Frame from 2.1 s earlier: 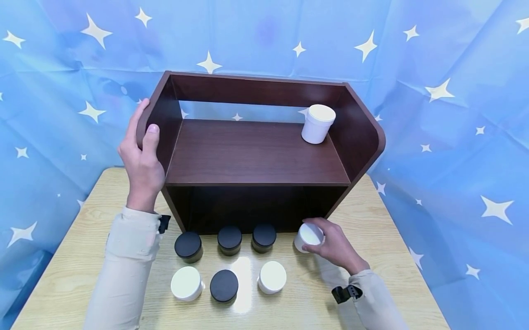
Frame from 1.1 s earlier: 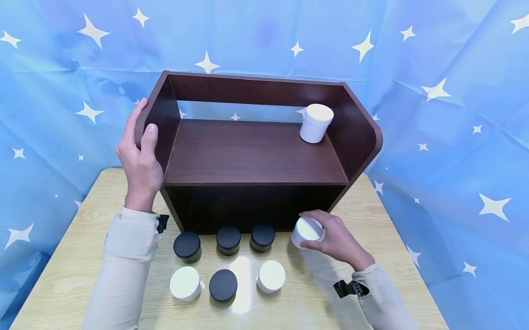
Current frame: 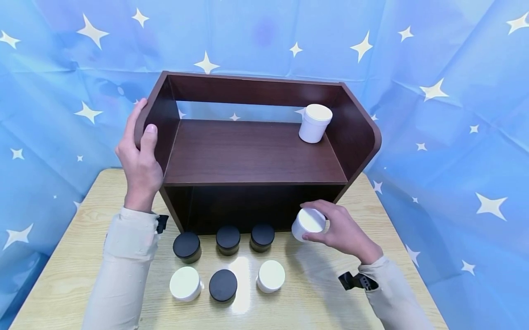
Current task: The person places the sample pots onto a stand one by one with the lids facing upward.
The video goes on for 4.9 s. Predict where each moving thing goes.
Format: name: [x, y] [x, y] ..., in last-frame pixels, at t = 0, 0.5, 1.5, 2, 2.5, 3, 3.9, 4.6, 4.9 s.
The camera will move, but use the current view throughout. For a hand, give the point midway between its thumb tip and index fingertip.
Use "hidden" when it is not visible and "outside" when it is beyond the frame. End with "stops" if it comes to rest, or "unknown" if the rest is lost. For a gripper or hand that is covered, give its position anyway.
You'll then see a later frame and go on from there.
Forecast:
white sample pot: [308, 225] [310, 221] [311, 216] [311, 214] [313, 211] [318, 205] [324, 188] [326, 167] [326, 161]
right hand: [309, 223] [310, 220] [312, 215] [313, 213] [315, 209] [319, 203] [325, 184] [328, 158] [326, 152]

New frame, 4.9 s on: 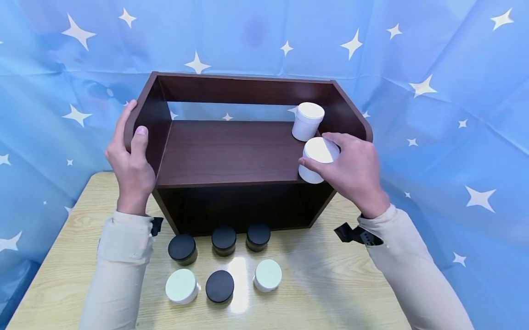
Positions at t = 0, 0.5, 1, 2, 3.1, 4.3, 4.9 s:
white sample pot: [318, 159] [314, 151] [311, 145] [310, 141] stops
right hand: [319, 150] [318, 141] [317, 136] [319, 133] [301, 157] [270, 219] [262, 229]

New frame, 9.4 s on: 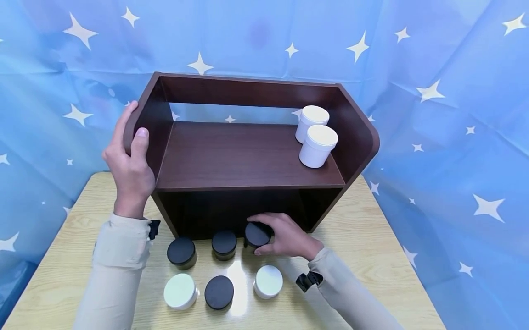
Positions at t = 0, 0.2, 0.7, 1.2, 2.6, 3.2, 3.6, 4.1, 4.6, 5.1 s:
black sample pot: [257, 237] [256, 238] [256, 237] [256, 237] [256, 232] [260, 227] [261, 225] [264, 220] [269, 215] [273, 208]

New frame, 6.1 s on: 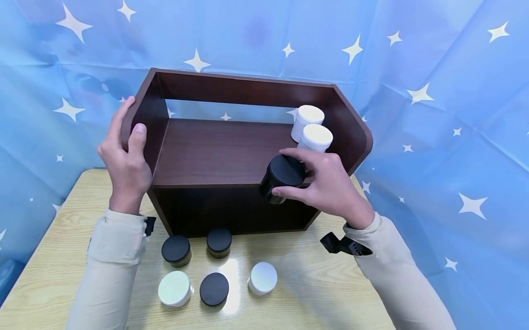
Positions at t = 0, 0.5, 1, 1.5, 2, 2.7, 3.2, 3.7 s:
black sample pot: [283, 178] [285, 165] [282, 153] [279, 145] [273, 139] [269, 126] stops
right hand: [283, 175] [287, 158] [284, 144] [282, 136] [277, 131] [274, 123] [275, 122] [276, 119]

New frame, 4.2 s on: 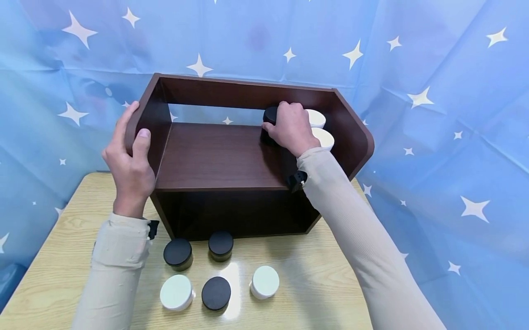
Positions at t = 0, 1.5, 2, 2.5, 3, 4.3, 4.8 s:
right hand: [278, 119] [286, 110] [292, 125] [295, 149] [287, 202] [263, 272] [262, 278]

